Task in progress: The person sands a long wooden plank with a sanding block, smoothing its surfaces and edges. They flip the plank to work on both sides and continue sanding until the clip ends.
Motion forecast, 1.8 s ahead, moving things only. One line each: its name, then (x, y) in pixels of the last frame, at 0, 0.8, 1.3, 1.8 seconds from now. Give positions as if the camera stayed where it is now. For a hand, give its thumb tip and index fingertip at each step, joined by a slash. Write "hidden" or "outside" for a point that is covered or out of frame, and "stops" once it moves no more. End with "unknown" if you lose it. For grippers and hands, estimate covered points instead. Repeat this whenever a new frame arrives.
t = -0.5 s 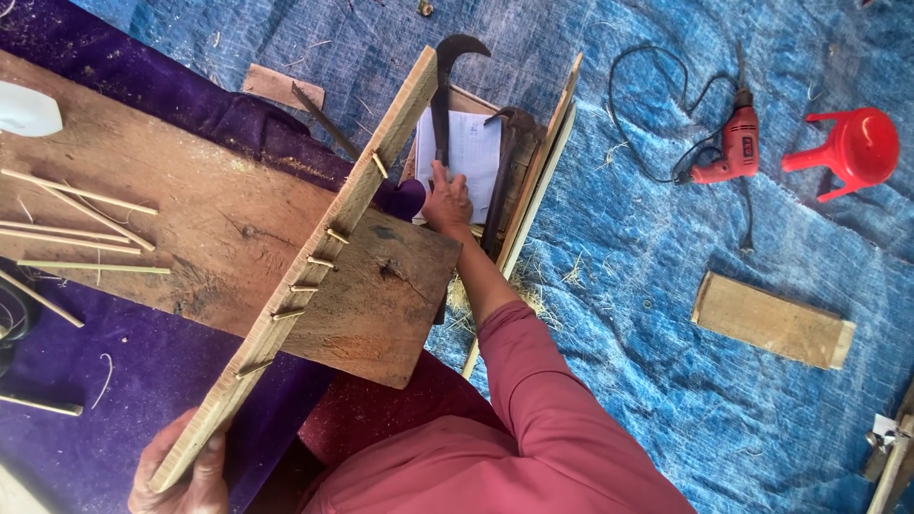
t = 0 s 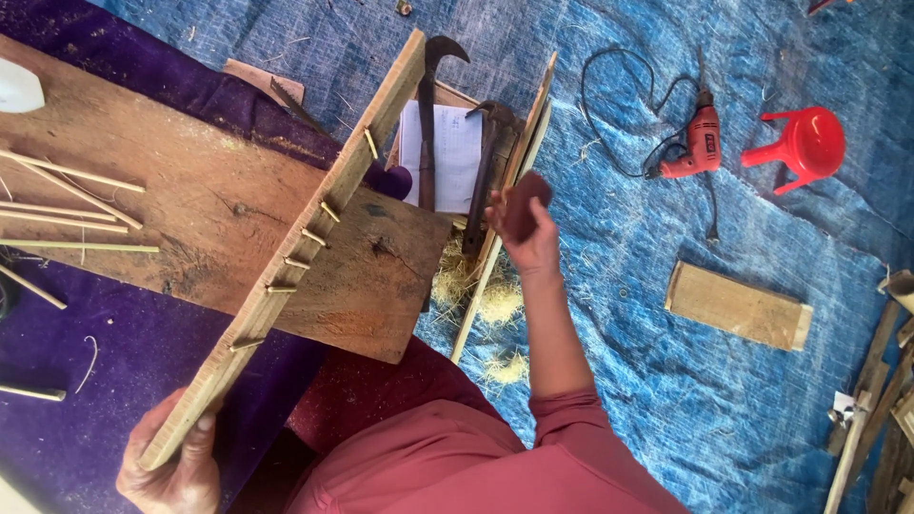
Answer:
long wooden plank with pegs: (294, 254) (270, 317) (260, 318) (260, 321)
brown and white sanding block: (526, 206) (338, 134) (366, 67) (368, 77)
left hand: (211, 420)/(186, 403) (203, 469)/(178, 451) stops
right hand: (520, 202)/(509, 189) (361, 150)/(335, 135) (393, 111)/(358, 74) (391, 101)/(336, 84)

